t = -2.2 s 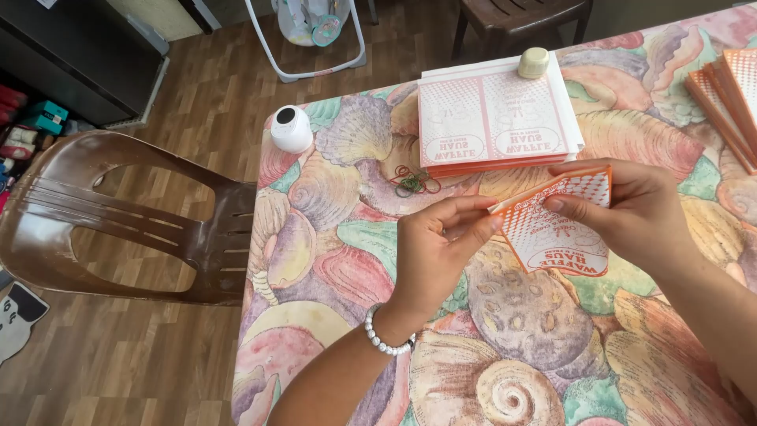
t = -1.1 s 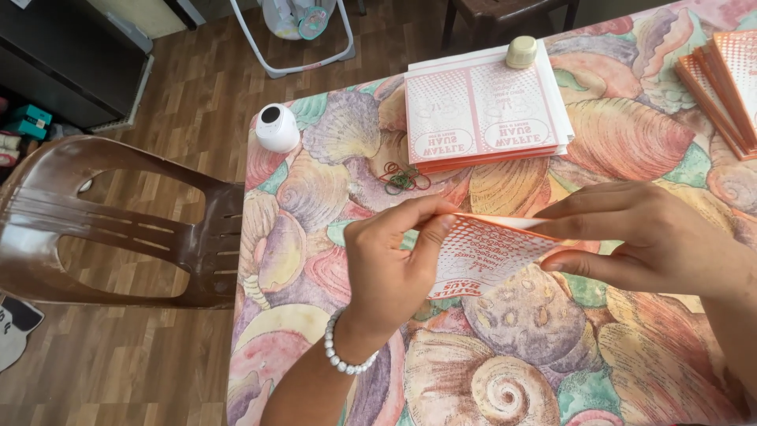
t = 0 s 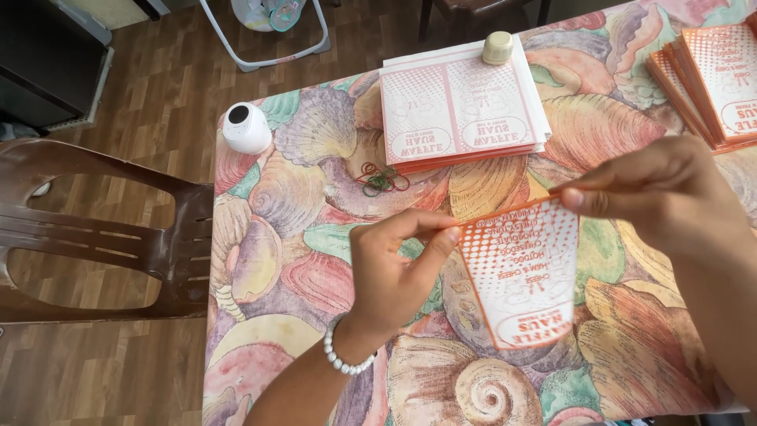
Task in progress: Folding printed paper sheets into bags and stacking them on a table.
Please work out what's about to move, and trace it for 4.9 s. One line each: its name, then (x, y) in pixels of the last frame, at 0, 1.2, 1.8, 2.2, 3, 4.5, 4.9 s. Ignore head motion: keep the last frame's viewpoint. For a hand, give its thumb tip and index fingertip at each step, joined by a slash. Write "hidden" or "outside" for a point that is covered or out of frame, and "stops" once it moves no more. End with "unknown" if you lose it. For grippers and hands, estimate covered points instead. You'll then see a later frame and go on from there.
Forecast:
folded orange and white Waffle Haus paper bag: (523, 272) (518, 235) (516, 229) stops
left hand: (456, 228)/(457, 228) (456, 235)/(462, 223) (478, 255)/(475, 215) (477, 258)/(475, 216) (480, 259)/(473, 215) (477, 261)/(474, 218) (481, 261)/(467, 215)
right hand: (569, 206)/(570, 186) (495, 283)/(505, 277) (522, 276)/(511, 269) (540, 273)/(532, 268) (559, 270)/(547, 257) (568, 204)/(555, 193) (568, 270)/(550, 263)

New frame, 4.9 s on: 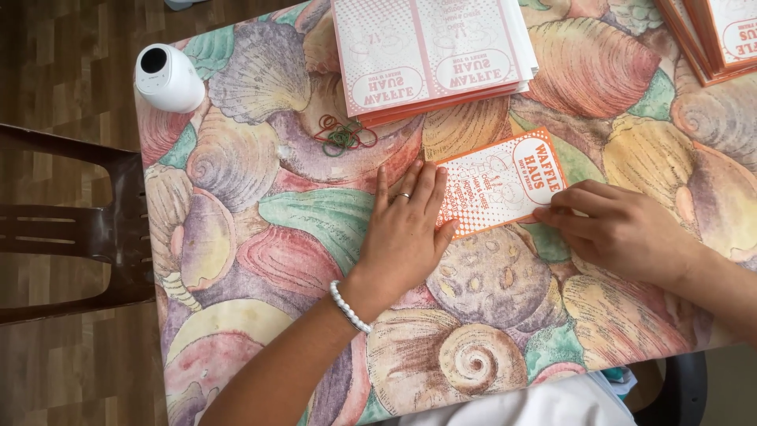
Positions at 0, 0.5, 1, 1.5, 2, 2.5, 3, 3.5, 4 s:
folded orange and white Waffle Haus paper bag: (497, 183) (485, 188) (499, 185) (503, 182) (505, 192) (722, 17) outside outside outside
white printed Waffle Haus paper sheets: (426, 43) (426, 43) (426, 43) (426, 43) (426, 43) (426, 43) (426, 43) (430, 21) (429, 24)
left hand: (462, 221)/(445, 169) (446, 239)/(436, 178) (442, 214)/(441, 172) (432, 175)/(423, 171) (441, 167)/(442, 163) (407, 89)/(393, 71) (393, 105)/(390, 88) (398, 86)/(396, 89) (393, 85)/(348, 44)
right hand: (556, 224)/(537, 217) (493, 181)/(458, 155) (566, 145)/(552, 137) (541, 146)/(549, 147) (479, 160)/(476, 140) outside outside (426, 93)/(420, 76) (419, 85)/(418, 74)

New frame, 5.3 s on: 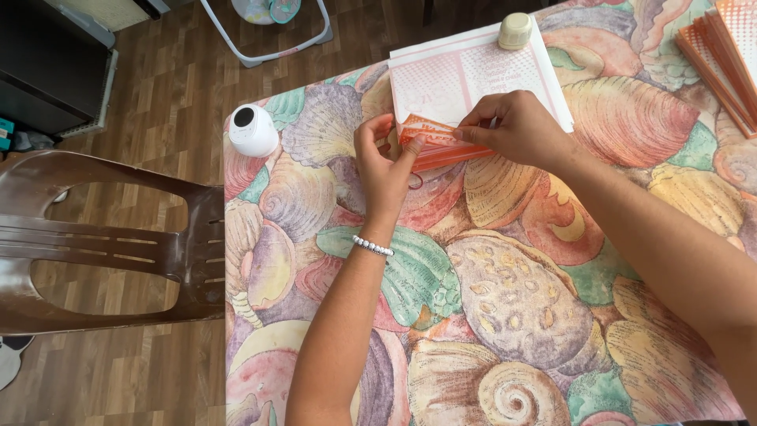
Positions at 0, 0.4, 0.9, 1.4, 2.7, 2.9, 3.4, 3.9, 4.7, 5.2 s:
white printed Waffle Haus paper sheets: (473, 90) (472, 90) (471, 90) (471, 92) (463, 109) (459, 111) (466, 139) (468, 120) (496, 158) (495, 158)
small cream bottle: (515, 31) (515, 31) (515, 31) (515, 31) (515, 31) (515, 31) (500, 57) (521, 34) stops
left hand: (425, 135)/(394, 118) (426, 142)/(416, 142) (421, 140)/(415, 138) (411, 126)/(399, 129) (448, 148)/(441, 151) (375, 123)/(394, 135) (388, 131)/(391, 139) (380, 129)/(383, 129) (415, 175)/(421, 166) (415, 179)/(418, 165)
right hand: (458, 133)/(460, 128) (466, 128)/(467, 126) (453, 144)/(458, 131) (459, 132)/(458, 128) (458, 150)/(461, 148) (464, 159)/(461, 155) (494, 50)/(501, 50) (533, 107)/(538, 47) (560, 163)/(563, 135) (560, 165)/(564, 138)

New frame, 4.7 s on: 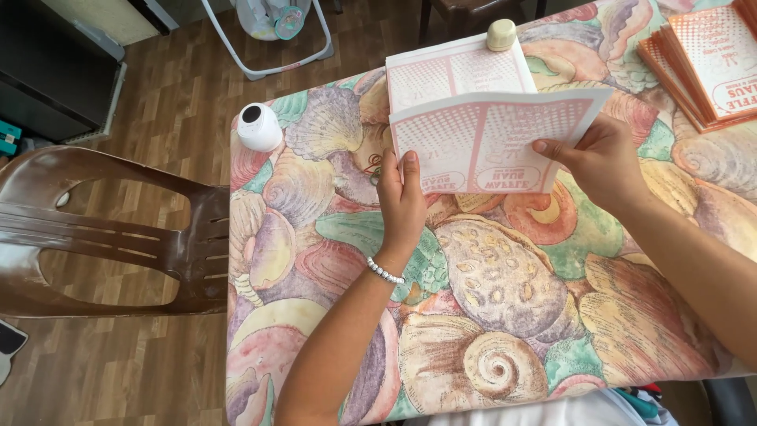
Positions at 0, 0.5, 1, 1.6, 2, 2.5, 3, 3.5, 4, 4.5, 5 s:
white printed Waffle Haus paper sheets: (483, 144) (482, 145) (483, 146) (484, 142) (482, 139) (482, 145) (479, 145) (481, 145) (482, 139) (475, 155) (518, 255)
left hand: (410, 154)/(415, 149) (410, 158)/(413, 147) (414, 160)/(410, 140) (414, 159)/(416, 153) (411, 158)/(415, 153) (409, 158)/(414, 167) (408, 162)/(411, 178) (408, 162)/(413, 177) (411, 162)/(416, 162) (414, 170)/(418, 171) (424, 216)/(423, 200)
right hand: (537, 146)/(540, 123) (537, 147)/(540, 125) (538, 147)/(547, 108) (542, 144)/(546, 121) (544, 140)/(574, 86) (543, 141)/(559, 101) (539, 145)/(548, 118) (540, 145)/(542, 128) (527, 126)/(588, 48) (458, 113)/(465, 113) (478, 194)/(481, 201)

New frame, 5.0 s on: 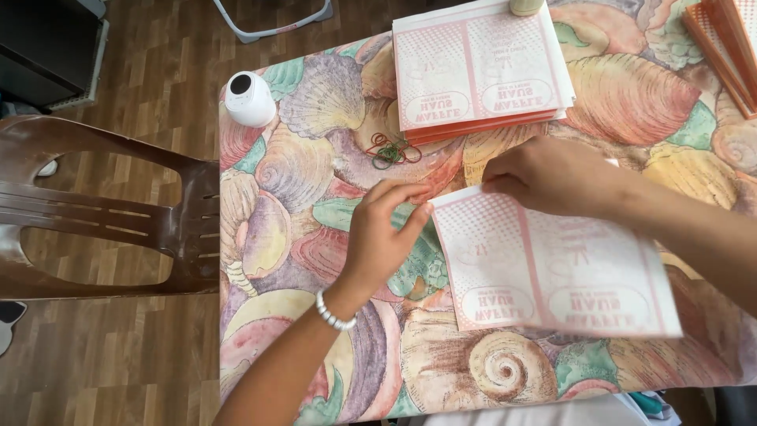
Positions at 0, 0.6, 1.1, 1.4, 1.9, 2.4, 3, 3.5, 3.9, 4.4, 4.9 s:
left hand: (431, 207)/(430, 188) (442, 203)/(447, 198) (442, 199)/(449, 201) (438, 196)/(460, 185) (448, 202)/(442, 215) (443, 205)/(443, 216) (455, 220)/(471, 195) (451, 232)/(463, 196) (460, 223)/(480, 193) (469, 216)/(482, 200) (476, 225)/(490, 187)
right hand: (491, 182)/(494, 189) (488, 191)/(484, 184) (501, 188)/(497, 188) (504, 197)/(483, 189) (503, 202)/(490, 203) (504, 199)/(466, 198) (501, 199)/(491, 201) (504, 197)/(508, 200) (527, 195)/(508, 192) (524, 197)/(502, 191) (545, 196)/(519, 191)

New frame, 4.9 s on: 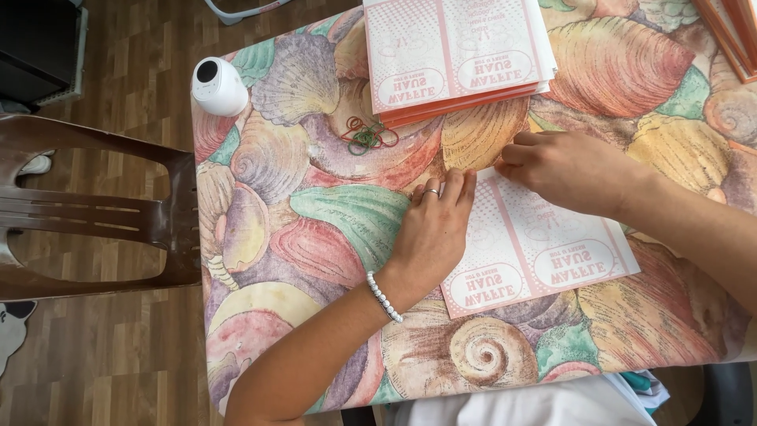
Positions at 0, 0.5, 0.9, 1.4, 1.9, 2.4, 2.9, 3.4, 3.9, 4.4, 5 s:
white printed Waffle Haus paper sheets: (512, 228) (513, 233) (513, 233) (515, 232) (514, 233) (512, 231) (512, 228) (511, 228) (513, 228) (558, 204) (519, 162)
left hand: (456, 211)/(469, 171) (473, 201)/(481, 177) (474, 198)/(498, 165) (480, 204)/(504, 164) (485, 201)/(513, 160) (487, 197)/(515, 161) (479, 203)/(489, 169) (435, 215)/(451, 178) (516, 204)/(497, 147) (524, 180)/(516, 165) (461, 174)/(466, 161)
right hand: (528, 178)/(502, 173) (550, 167)/(535, 169) (548, 168)/(518, 163) (571, 163)/(550, 160) (576, 161)/(542, 155) (590, 159)/(568, 160) (551, 175)/(527, 162) (499, 178)/(494, 181) (575, 153)/(553, 153) (658, 89)/(636, 80) (510, 124)/(518, 38)

